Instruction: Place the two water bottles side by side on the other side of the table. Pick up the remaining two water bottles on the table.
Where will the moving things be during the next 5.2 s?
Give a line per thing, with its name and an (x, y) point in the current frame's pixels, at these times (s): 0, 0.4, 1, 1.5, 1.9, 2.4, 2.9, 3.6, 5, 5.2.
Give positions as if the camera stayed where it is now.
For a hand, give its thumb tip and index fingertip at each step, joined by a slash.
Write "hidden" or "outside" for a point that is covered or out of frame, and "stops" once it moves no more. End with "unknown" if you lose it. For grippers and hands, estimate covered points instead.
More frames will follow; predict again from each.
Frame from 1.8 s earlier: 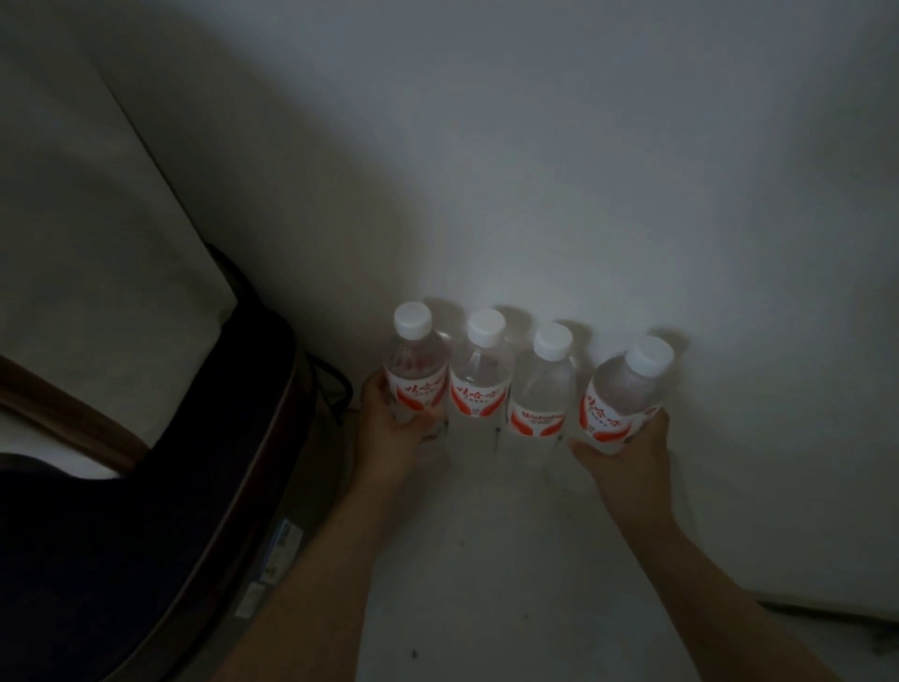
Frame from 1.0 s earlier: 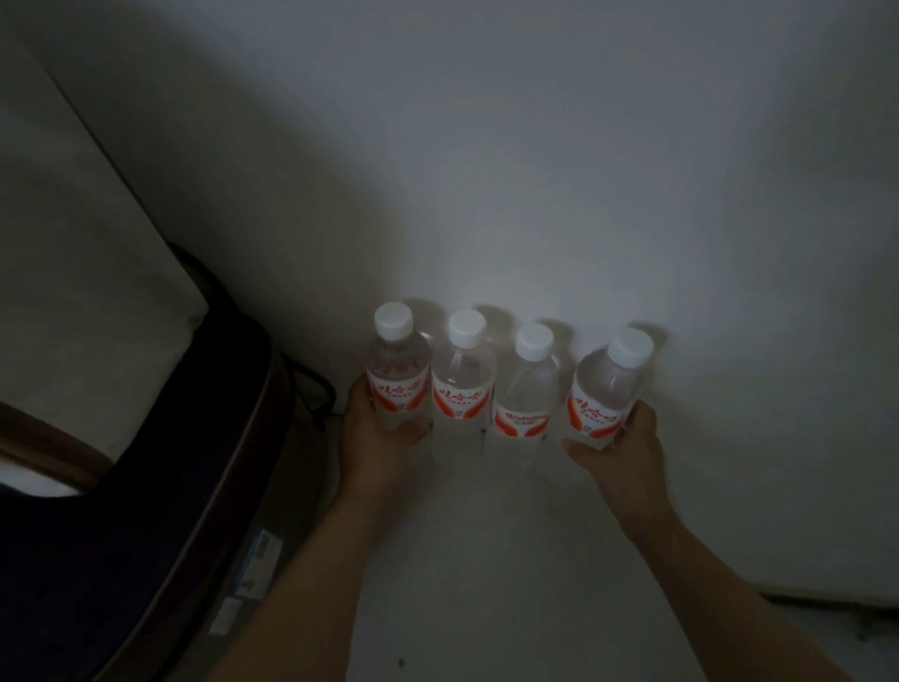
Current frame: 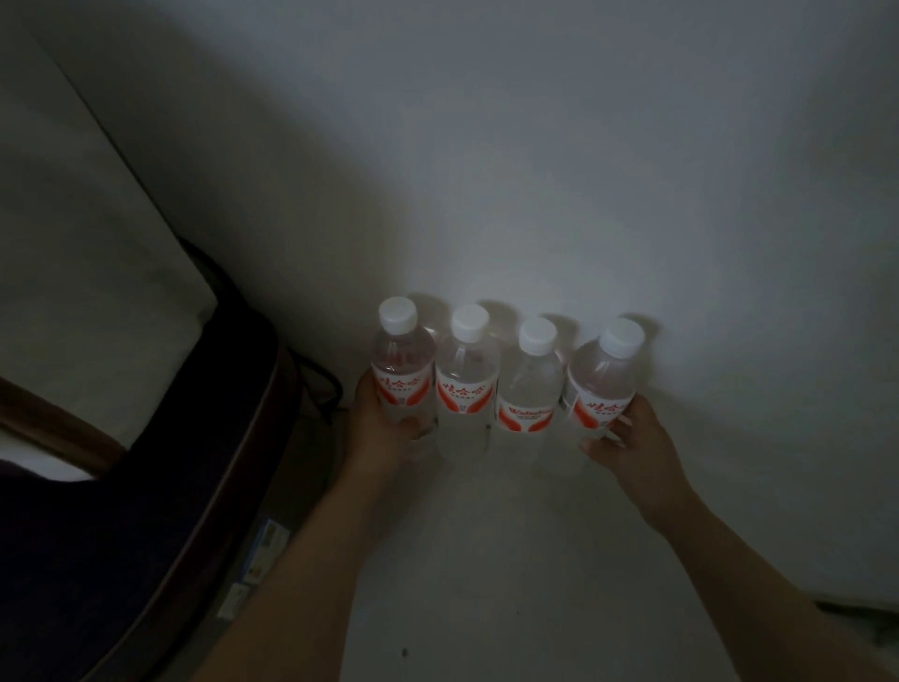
left hand: (437, 413)/(394, 364) (440, 421)/(403, 383) (451, 562)/(423, 488) outside unknown
right hand: (580, 444)/(599, 391) (576, 465)/(599, 431) (521, 568)/(538, 492) outside unknown

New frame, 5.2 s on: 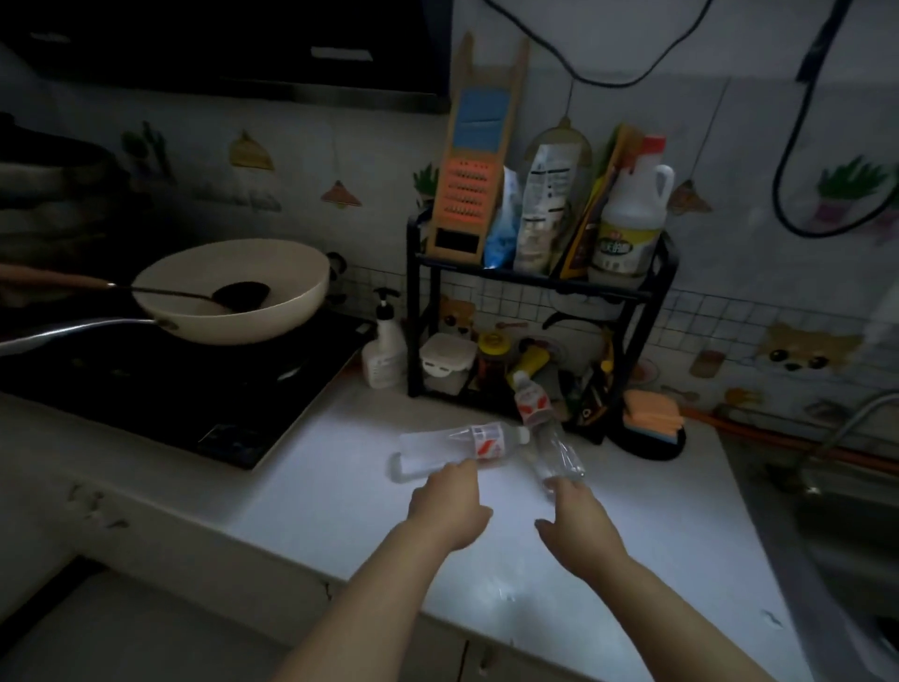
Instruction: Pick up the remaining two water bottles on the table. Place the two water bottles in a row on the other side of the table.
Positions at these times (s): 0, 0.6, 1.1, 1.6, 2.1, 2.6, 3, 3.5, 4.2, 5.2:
cloudy water bottle with red label: (457, 449) (464, 444) (455, 455) (458, 449) (502, 412) (638, 483) outside hidden hidden hidden
clear ribbed water bottle with red label: (545, 430) (537, 421) (541, 423) (547, 427) (579, 433) (731, 569) outside hidden hidden hidden
left hand: (488, 502)/(471, 461) (489, 442)/(480, 413) (466, 449)/(471, 411) (469, 441)/(466, 418) (505, 423)/(493, 390) (652, 503)/(641, 446) outside unknown
right hand: (537, 516)/(546, 476) (542, 439)/(556, 418) (535, 436)/(562, 407) (535, 434)/(562, 416) (546, 434)/(585, 416) (663, 539)/(755, 555) outside unknown

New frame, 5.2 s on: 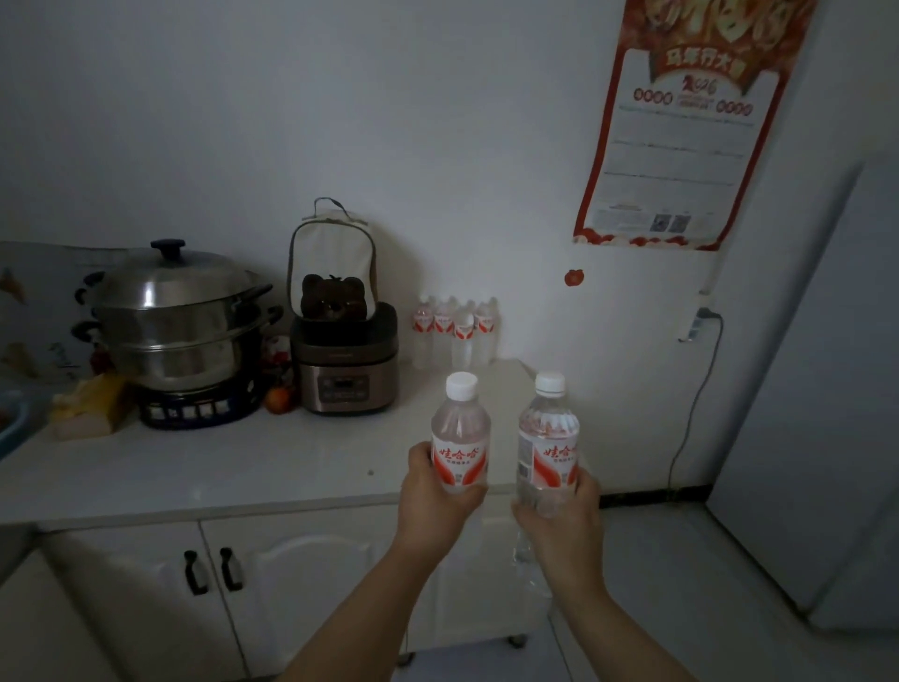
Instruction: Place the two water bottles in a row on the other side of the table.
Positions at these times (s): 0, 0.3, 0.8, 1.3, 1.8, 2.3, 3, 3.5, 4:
cloudy water bottle with red label: (459, 458) (466, 399) (459, 342) (451, 324) (444, 322) (435, 329) (432, 332) (431, 332) (417, 330)
clear ribbed water bottle with red label: (548, 468) (536, 408) (516, 352) (508, 329) stops
left hand: (485, 480)/(447, 444) (487, 415)/(456, 390) (473, 352)/(453, 336) (464, 332)/(447, 321) (457, 327)/(436, 319) (449, 334)/(428, 325) (445, 336)/(423, 327) (444, 337)/(424, 328) (430, 336)/(411, 326)
right hand: (514, 504)/(556, 464) (509, 432)/(545, 407) (494, 367)/(524, 352) (494, 343)/(512, 329) (499, 336)/(514, 327) (492, 335)/(502, 323) (491, 337)/(505, 328) stops

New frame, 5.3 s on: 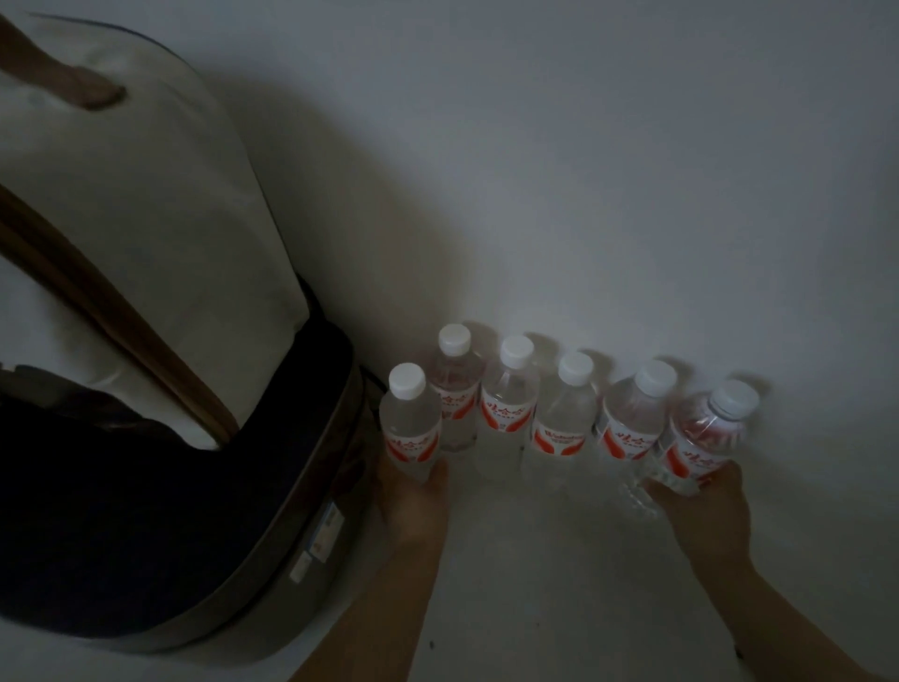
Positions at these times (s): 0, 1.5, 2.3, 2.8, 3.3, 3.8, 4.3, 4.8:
cloudy water bottle with red label: (412, 430) (400, 408) (400, 408) (398, 408) (400, 409) (395, 406) (395, 401) (392, 393)
left hand: (446, 460)/(391, 436) (456, 471)/(389, 438) (453, 484)/(389, 453) (454, 467)/(403, 445) (450, 472)/(396, 436) (450, 476)/(397, 430) (443, 477)/(396, 430) (439, 461)/(388, 403)
right hand: (644, 481)/(694, 455) (646, 481)/(689, 457) (643, 484)/(691, 459) (642, 479)/(687, 455) (698, 446)/(749, 426) (378, 376)/(396, 339) (383, 355)/(392, 337) (382, 341)/(392, 327)

